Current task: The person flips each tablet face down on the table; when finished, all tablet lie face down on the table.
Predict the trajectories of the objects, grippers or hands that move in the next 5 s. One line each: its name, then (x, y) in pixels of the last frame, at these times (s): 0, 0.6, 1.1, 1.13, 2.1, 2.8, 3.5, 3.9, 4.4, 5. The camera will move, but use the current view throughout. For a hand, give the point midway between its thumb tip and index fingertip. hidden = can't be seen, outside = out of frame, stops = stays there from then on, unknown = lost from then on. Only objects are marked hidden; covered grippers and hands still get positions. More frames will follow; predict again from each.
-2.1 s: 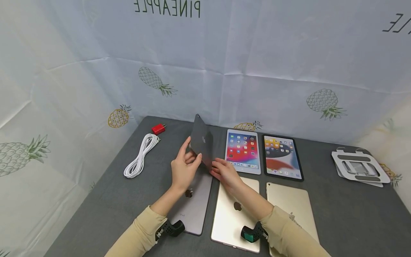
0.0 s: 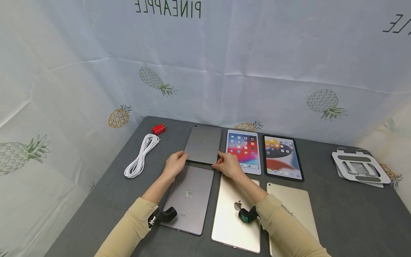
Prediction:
left hand: (184, 154) (188, 156) (211, 157) (212, 158) (228, 166) (224, 161) (223, 157) (225, 159) (245, 171) (248, 167)
right hand: (215, 159) (216, 160) (239, 153) (242, 153) (257, 168) (263, 164) (265, 161) (264, 162) (260, 162) (258, 158)

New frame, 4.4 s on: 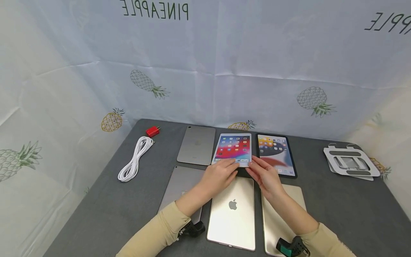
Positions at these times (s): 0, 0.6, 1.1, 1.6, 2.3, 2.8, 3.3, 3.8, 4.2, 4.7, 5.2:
small gold tablet with white bezel: (233, 149) (234, 146) (236, 143) (230, 144) (226, 144) (229, 147) (233, 150) stops
left hand: (238, 170) (241, 166) (240, 163) (230, 154) (221, 151) (217, 153) (218, 162) (219, 164) (219, 166) (220, 167) (219, 172)
right hand: (253, 161) (250, 156) (244, 151) (239, 157) (238, 168) (244, 167) (250, 166) (249, 167) stops

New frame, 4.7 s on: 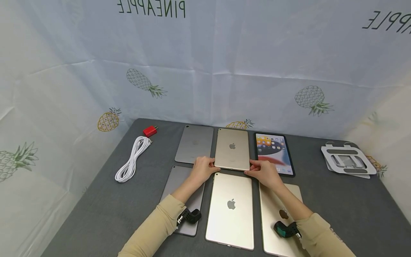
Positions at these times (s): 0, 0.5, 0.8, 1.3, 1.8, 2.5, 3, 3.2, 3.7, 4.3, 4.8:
dark gray tablet with black bezel: (274, 153) (274, 153) (274, 153) (274, 153) (274, 153) (274, 153) (274, 153) (274, 153) (275, 151) (270, 143) (263, 141)
left hand: (218, 167) (217, 171) (217, 171) (217, 169) (237, 168) (263, 169) (264, 170) (264, 170) (265, 172) (265, 170) (263, 145)
right hand: (249, 168) (248, 169) (248, 169) (249, 169) (262, 171) (294, 172) (293, 173) (295, 171) (301, 163) (289, 151) (273, 147)

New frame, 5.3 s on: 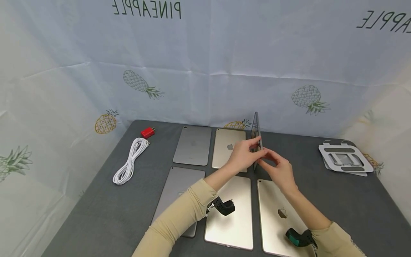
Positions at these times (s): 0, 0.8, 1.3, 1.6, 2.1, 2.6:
dark gray tablet with black bezel: (256, 140) (248, 142) (250, 145) (258, 151) (268, 156) (271, 156)
left hand: (265, 143) (247, 146) (243, 150) (247, 157) (255, 168) (260, 170)
right hand: (261, 155) (255, 164) (264, 166) (272, 171) (287, 177) (291, 175)

